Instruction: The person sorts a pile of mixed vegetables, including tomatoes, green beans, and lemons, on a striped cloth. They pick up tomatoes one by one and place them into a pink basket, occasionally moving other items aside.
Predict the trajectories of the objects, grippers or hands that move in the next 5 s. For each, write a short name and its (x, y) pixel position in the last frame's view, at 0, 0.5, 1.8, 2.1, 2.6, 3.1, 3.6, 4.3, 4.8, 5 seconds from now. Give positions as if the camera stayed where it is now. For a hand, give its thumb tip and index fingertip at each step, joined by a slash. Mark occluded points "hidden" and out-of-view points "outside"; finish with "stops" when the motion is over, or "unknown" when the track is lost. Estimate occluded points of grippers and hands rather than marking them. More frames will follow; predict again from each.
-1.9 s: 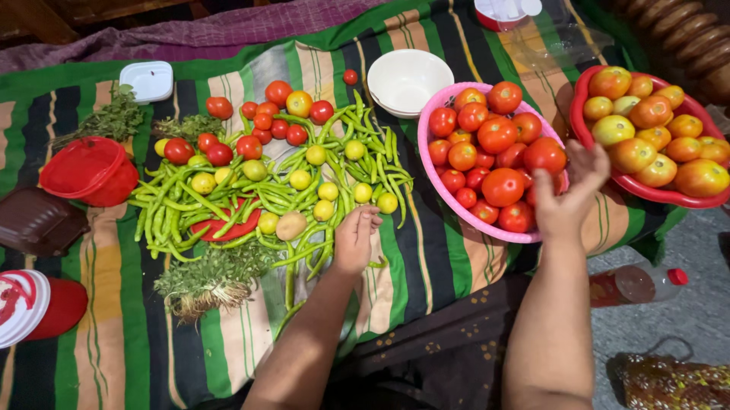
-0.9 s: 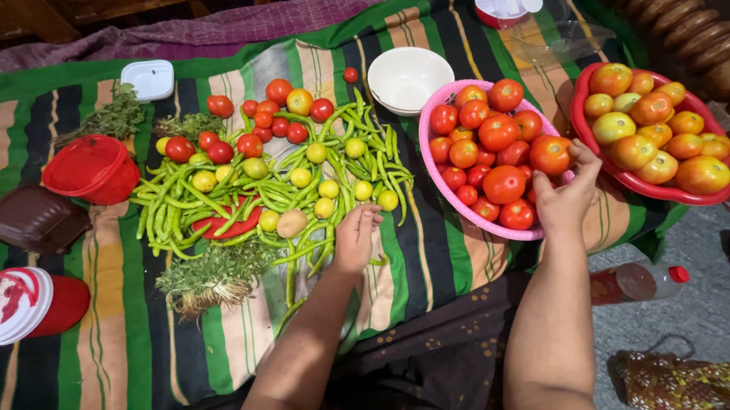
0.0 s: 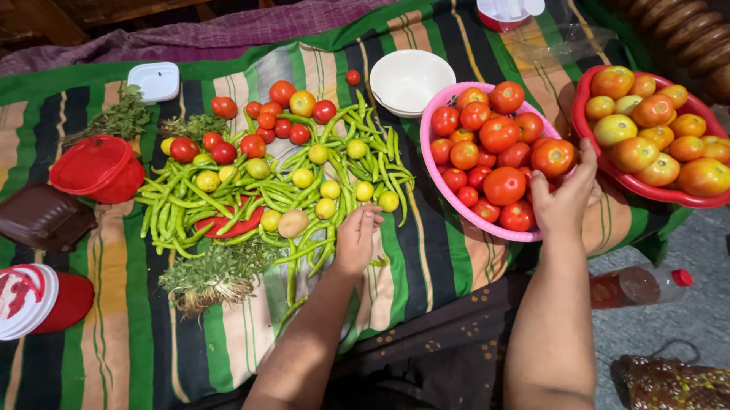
medium orange-red tomato: (252, 146) (252, 146) (252, 150) (260, 139) (273, 140) (389, 154) (437, 129) stops
left hand: (370, 213)/(380, 210) (370, 210)/(380, 209) (260, 155)/(249, 141) (265, 158)/(254, 133) (286, 147)/(265, 123) (399, 170)/(383, 135) (442, 149)/(431, 114) (407, 161)/(396, 138) (294, 156)/(284, 144) (300, 155)/(290, 139)
right hand: (535, 176)/(587, 143) (537, 190)/(582, 172) (378, 226)/(381, 202) (380, 226)/(380, 205) (379, 224)/(378, 205) (376, 225)/(380, 202) (376, 229)/(380, 201) (378, 224)/(381, 201) stops

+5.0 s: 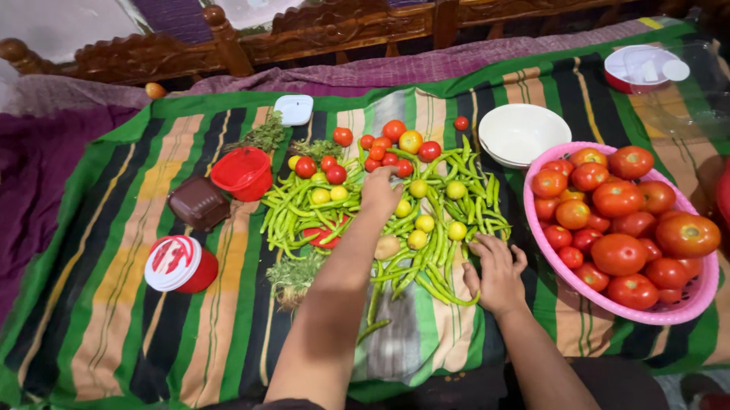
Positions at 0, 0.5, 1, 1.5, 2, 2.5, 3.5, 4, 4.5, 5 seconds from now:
small red tomato: (403, 167) (405, 172) (437, 215) (468, 253) (521, 222) (554, 221) stops
round red tomato: (429, 151) (429, 151) (429, 151) (429, 151) (429, 151) (429, 151) (429, 151) (429, 151) (437, 157) (457, 196)
left hand: (402, 186)/(396, 170) (410, 182)/(400, 155) (447, 223)/(419, 189) (467, 264)/(455, 228) (467, 270)/(469, 248) (466, 272)/(474, 255) (450, 238)/(452, 230) (424, 174)/(426, 155) (445, 160)/(432, 147) (447, 194)/(448, 185)
right hand: (466, 265)/(474, 243) (465, 267)/(468, 236) (466, 265)/(475, 237) (470, 269)/(478, 242) (514, 235)/(533, 219) (544, 232)/(568, 223) (459, 268)/(477, 234) (460, 267)/(474, 239) stops

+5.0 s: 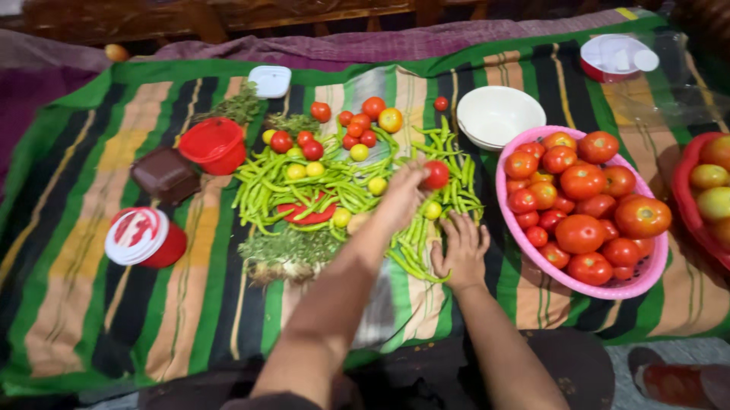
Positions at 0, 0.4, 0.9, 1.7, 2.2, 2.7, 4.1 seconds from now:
round red tomato: (433, 174) (430, 228) (473, 228) (568, 198) (561, 197) stops
yellow-orange tomato: (390, 120) (390, 120) (390, 120) (390, 120) (390, 120) (390, 120) (442, 175)
left hand: (424, 172)/(426, 164) (418, 212)/(436, 217) (428, 228)/(436, 227) (429, 234)/(435, 229) (427, 230)/(433, 229) (370, 165)/(371, 161) (444, 193)/(433, 150)
right hand: (435, 244)/(445, 221) (433, 250)/(456, 219) (459, 240)/(485, 217) (550, 208)/(588, 202) (462, 237)/(480, 217) (427, 245)/(439, 215) (427, 247)/(441, 221)

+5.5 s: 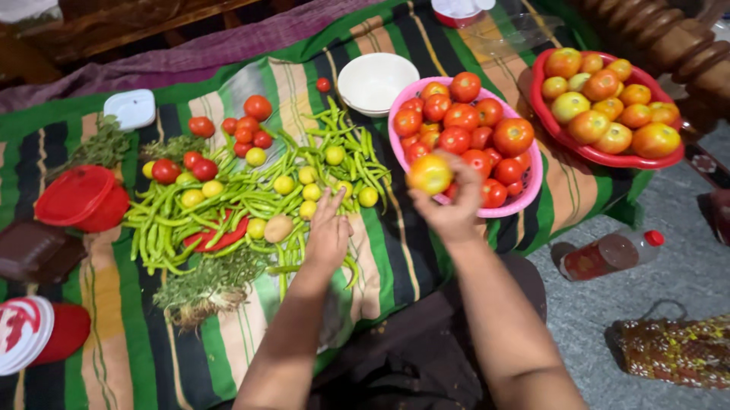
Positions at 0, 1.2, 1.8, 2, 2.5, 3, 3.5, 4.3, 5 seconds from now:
yellow-orange tomato: (430, 174) (636, 105) hidden hidden hidden hidden hidden hidden hidden
left hand: (343, 219)/(347, 224) (371, 199)/(369, 187) (349, 198)/(342, 189) (285, 185)/(273, 170) (211, 214)/(170, 167) (204, 260)/(168, 224) (199, 250)/(180, 231) (148, 274)/(134, 260) (145, 277)/(135, 262)
right hand: (414, 192)/(444, 163) (623, 109)/(644, 92) (455, 174)/(465, 154) (422, 174)/(426, 146) (338, 206)/(327, 153) (268, 259)/(260, 214) (257, 236)/(263, 202) (204, 216)/(210, 195) (164, 194)/(165, 167)

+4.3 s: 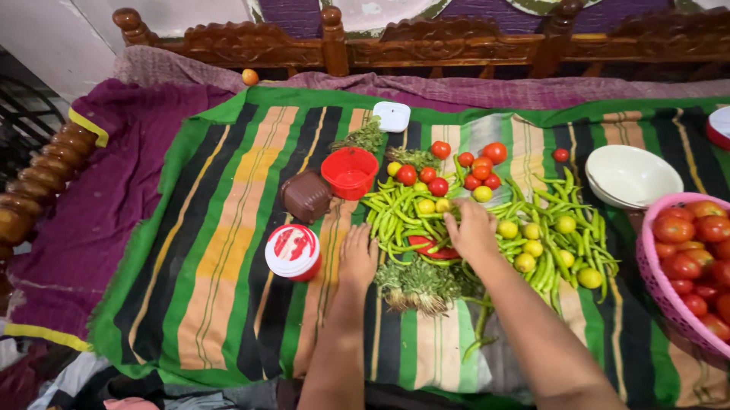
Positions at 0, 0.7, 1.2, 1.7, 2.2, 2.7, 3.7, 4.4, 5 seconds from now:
glossy red tomato: (406, 174) (404, 172) (416, 170) (522, 226) (652, 270) (729, 227) stops
red tomato with yellowish top: (494, 153) (494, 153) (494, 153) (494, 153) (494, 153) (494, 153) (494, 153) (494, 153) (517, 155)
left hand: (375, 240)/(370, 224) (373, 241)/(370, 227) (375, 243)/(372, 227) (364, 233)/(348, 216) (498, 257)/(492, 239) (491, 262)/(489, 246) (493, 249)/(487, 233) (491, 155)/(474, 145) (522, 175)/(515, 144)
right hand: (446, 217)/(455, 202) (403, 182)/(412, 162) (407, 182)/(429, 154) (509, 243)/(553, 217) (626, 279)/(661, 263) (706, 247)/outside (551, 269)/(566, 246) (549, 278)/(561, 255) (551, 279)/(562, 257)

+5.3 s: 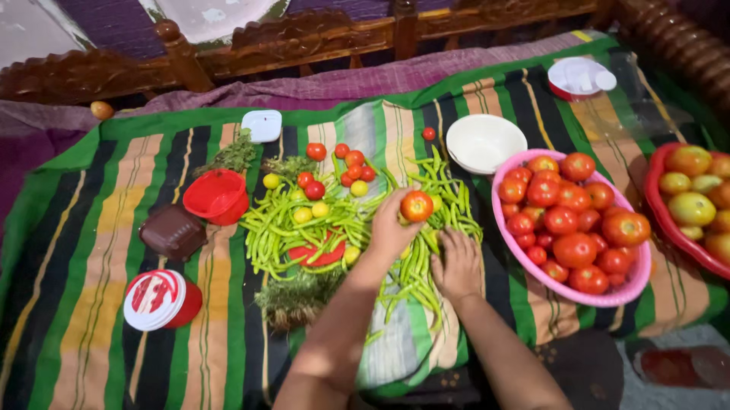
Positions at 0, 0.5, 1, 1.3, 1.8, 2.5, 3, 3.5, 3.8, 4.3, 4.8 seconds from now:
red tomato with yellowish top: (416, 206) (444, 255) (584, 220) (626, 184) (606, 192) stops
dark red tomato: (314, 190) (314, 190) (314, 190) (314, 190) (314, 190) (314, 190) (314, 190) (316, 188) (326, 176) (404, 241) (440, 252)
left hand: (422, 222)/(410, 191) (438, 272)/(436, 237) (445, 279)/(443, 254) (444, 281)/(443, 254) (444, 282)/(444, 254) (439, 275)/(436, 246) (324, 205)/(302, 188) (326, 195)/(307, 180) (337, 180)/(323, 162) (410, 259)/(401, 229) (436, 270)/(437, 238)
right hand: (433, 257)/(443, 233) (435, 272)/(453, 239) (561, 232)/(606, 204) (615, 199)/(655, 160) (598, 206)/(623, 177) (445, 240)/(456, 218) (439, 254)/(452, 232) (439, 254)/(447, 235) (441, 254)/(448, 239) (443, 261)/(452, 245) (438, 268)/(450, 244)

